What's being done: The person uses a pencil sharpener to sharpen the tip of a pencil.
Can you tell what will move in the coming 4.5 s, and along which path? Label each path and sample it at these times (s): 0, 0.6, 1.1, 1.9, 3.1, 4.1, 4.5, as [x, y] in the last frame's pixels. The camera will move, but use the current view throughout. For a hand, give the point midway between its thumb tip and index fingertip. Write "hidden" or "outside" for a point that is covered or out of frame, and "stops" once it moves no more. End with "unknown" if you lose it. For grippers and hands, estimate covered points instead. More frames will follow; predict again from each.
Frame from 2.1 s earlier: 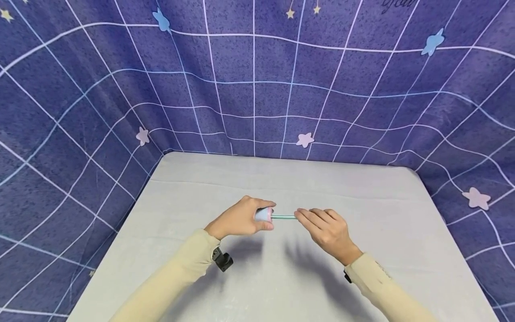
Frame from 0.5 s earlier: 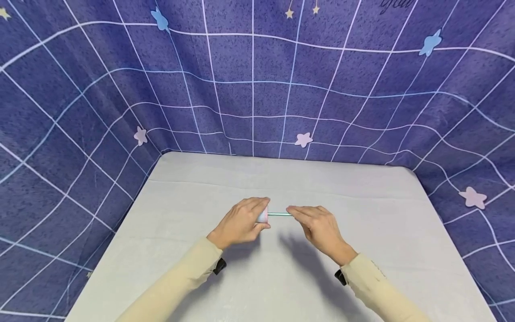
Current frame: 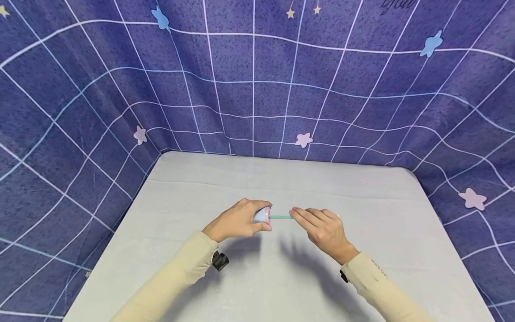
teal pencil: [287, 216] [294, 225] [290, 210] [291, 219] [287, 207] [292, 214] [291, 220]
left hand: [266, 218] [272, 220] [269, 210] [271, 217] [264, 206] [267, 215] [268, 214]
right hand: [292, 212] [289, 226] [290, 209] [283, 223] [297, 206] [293, 213] [288, 223]

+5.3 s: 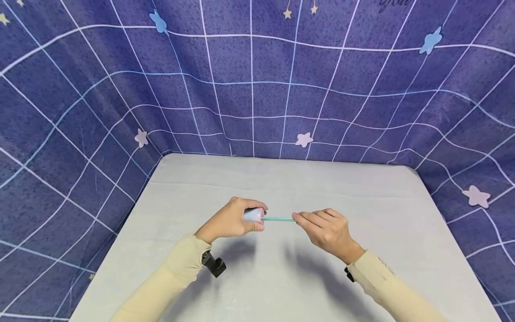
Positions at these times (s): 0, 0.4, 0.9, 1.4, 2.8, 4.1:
teal pencil: [288, 219] [293, 224] [293, 218] [290, 208] [294, 214] [294, 226]
blue and pink pencil sharpener: [254, 216] [258, 224] [264, 220] [257, 206] [264, 216] [261, 223]
left hand: [261, 219] [264, 225] [266, 216] [264, 208] [267, 213] [265, 222]
right hand: [291, 216] [289, 227] [290, 221] [294, 206] [292, 218] [291, 231]

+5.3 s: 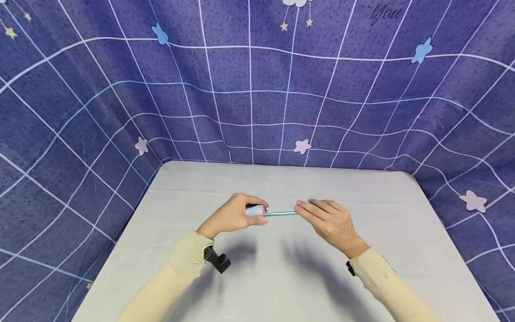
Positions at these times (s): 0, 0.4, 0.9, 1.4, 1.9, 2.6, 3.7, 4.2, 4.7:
teal pencil: [291, 213] [288, 218] [292, 229] [294, 225] [286, 219] [287, 227] [293, 218] [292, 225] [296, 234]
blue and pink pencil sharpener: [256, 211] [254, 216] [258, 222] [262, 228] [254, 218] [253, 222] [258, 218] [256, 221] [268, 237]
left hand: [263, 215] [262, 221] [265, 226] [265, 223] [260, 219] [261, 228] [264, 217] [264, 224] [271, 233]
right hand: [294, 208] [290, 215] [289, 235] [288, 229] [290, 216] [287, 230] [295, 219] [292, 223] [295, 238]

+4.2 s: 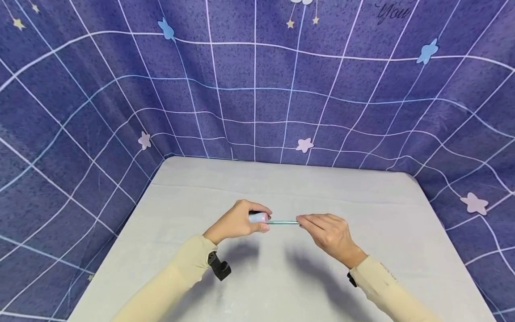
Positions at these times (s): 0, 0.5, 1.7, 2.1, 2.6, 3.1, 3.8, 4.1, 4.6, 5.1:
teal pencil: [294, 223] [297, 232] [293, 221] [295, 224] [297, 227] [296, 214] [290, 221] [289, 223] [300, 239] [302, 225]
blue and pink pencil sharpener: [258, 217] [269, 234] [257, 215] [260, 222] [261, 219] [261, 215] [257, 218] [256, 221] [262, 223] [268, 225]
left hand: [266, 221] [273, 230] [265, 219] [269, 225] [270, 224] [266, 214] [265, 221] [264, 224] [275, 238] [273, 223]
right hand: [294, 220] [296, 235] [294, 218] [292, 225] [294, 230] [293, 216] [293, 217] [287, 222] [296, 244] [299, 228]

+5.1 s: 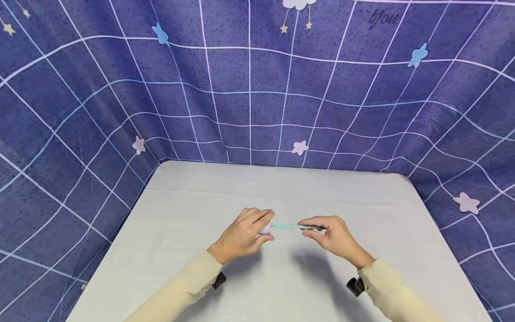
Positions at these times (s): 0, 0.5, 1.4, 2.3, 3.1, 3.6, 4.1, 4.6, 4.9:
teal pencil: [299, 227] [293, 224] [294, 232] [293, 220] [289, 233] [294, 224] [291, 224] [296, 238] [291, 229]
blue and pink pencil sharpener: [265, 228] [254, 222] [260, 235] [260, 220] stops
left hand: [270, 226] [263, 224] [262, 221] [258, 214] [256, 216] [260, 214] [259, 212] [259, 218] [256, 220]
right hand: [295, 230] [296, 223] [292, 235] [297, 217] [285, 237] [296, 218] [296, 220] [288, 242] [285, 234]

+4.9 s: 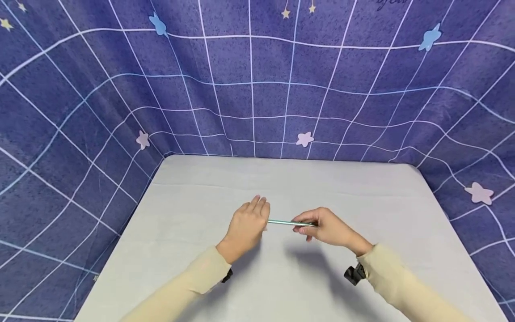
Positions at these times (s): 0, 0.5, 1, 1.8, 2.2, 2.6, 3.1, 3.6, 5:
teal pencil: [295, 224] [296, 214] [294, 212] [295, 209] [294, 210] [294, 226] [294, 217] [295, 212] [298, 229]
left hand: [260, 214] [260, 204] [259, 198] [259, 198] [255, 212] [262, 197] [258, 201] [260, 213] [268, 216]
right hand: [289, 228] [299, 210] [288, 217] [295, 203] [295, 200] [287, 234] [289, 222] [294, 204] [289, 234]

